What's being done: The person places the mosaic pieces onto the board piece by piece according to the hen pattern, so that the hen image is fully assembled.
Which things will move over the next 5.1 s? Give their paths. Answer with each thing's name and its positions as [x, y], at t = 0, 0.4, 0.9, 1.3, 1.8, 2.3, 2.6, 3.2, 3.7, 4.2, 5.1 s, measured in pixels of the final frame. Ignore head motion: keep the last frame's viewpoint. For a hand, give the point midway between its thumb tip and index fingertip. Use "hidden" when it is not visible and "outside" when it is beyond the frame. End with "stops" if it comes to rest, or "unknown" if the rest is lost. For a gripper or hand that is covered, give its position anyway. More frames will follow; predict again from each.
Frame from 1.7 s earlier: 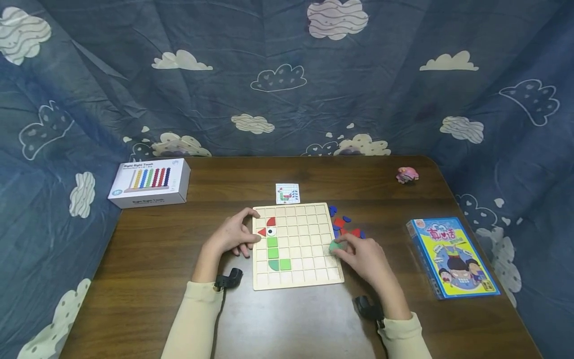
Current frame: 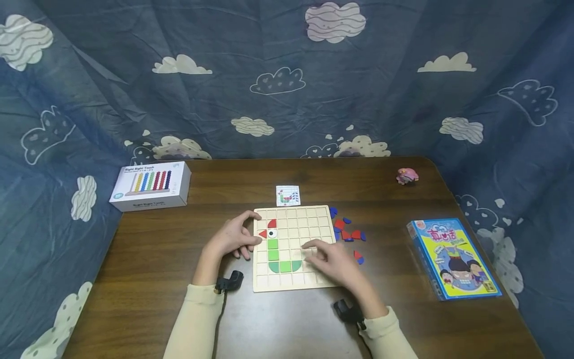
red triangle tile: [357, 255] [357, 256] [352, 254] [347, 251] [312, 263] [287, 280] stops
right hand: [314, 253] [365, 255] [360, 255] [352, 250] [318, 262] [292, 277] [293, 278] [293, 278] [352, 233] stops

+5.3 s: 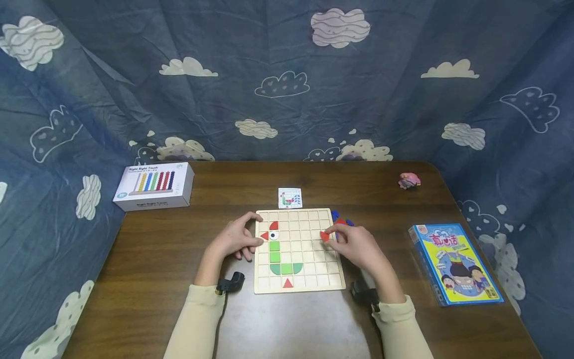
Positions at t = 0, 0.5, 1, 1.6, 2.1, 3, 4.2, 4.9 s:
red quarter-circle tile: [325, 236] [289, 257] stops
red square tile: [340, 222] [340, 222] [340, 222] [340, 222] [341, 223] [342, 223] [297, 256] [298, 256]
right hand: [332, 239] [298, 257] [295, 255] [306, 242] [347, 223] [352, 224] [307, 255] [371, 239]

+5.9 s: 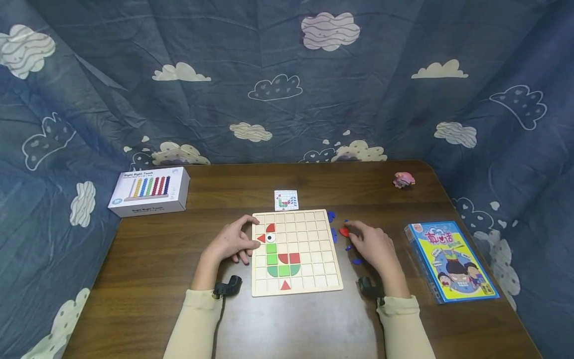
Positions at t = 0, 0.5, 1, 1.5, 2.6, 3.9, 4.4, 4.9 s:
red quarter-circle tile: [344, 231] [345, 234] [323, 243] [306, 257] stops
right hand: [355, 229] [354, 230] [329, 244] [312, 256] [312, 257] [355, 244] [354, 243] [362, 240]

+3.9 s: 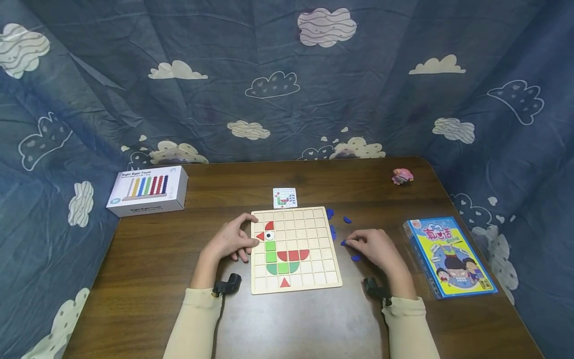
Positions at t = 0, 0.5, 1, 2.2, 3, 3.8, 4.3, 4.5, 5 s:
blue semicircle tile: [344, 243] [346, 243] [350, 243] [346, 242] [344, 240] [340, 236] [305, 240] stops
right hand: [354, 241] [353, 240] [360, 237] [353, 239] [354, 237] [345, 237] [311, 240] [311, 241] [308, 244]

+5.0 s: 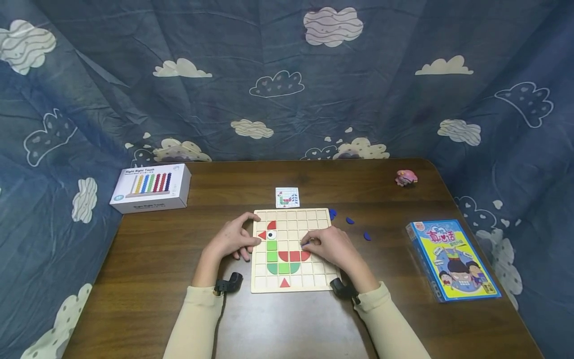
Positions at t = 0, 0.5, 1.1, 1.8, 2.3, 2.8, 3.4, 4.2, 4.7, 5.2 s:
blue semicircle tile: [333, 213] [333, 213] [333, 213] [335, 213] [336, 215] [344, 222] [346, 224] [342, 229] [314, 240] [314, 243]
right hand: [310, 244] [311, 246] [337, 220] [342, 212] [343, 213] [353, 219] [352, 223] [347, 229] [321, 242] [322, 244]

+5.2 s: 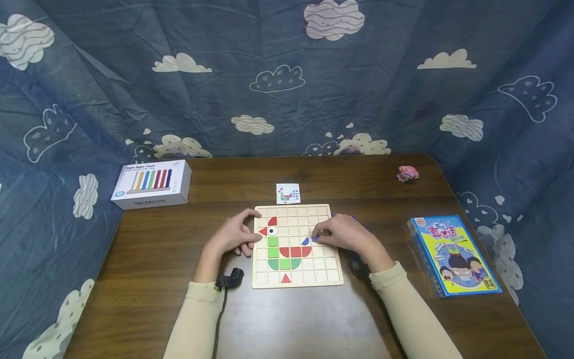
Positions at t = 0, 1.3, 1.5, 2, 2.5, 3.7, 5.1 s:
blue semicircle tile: hidden [337, 227] [337, 227] [340, 222] [342, 219] [319, 247] [319, 247]
right hand: [323, 240] [352, 224] [344, 226] [347, 221] [350, 216] [326, 247] [325, 248]

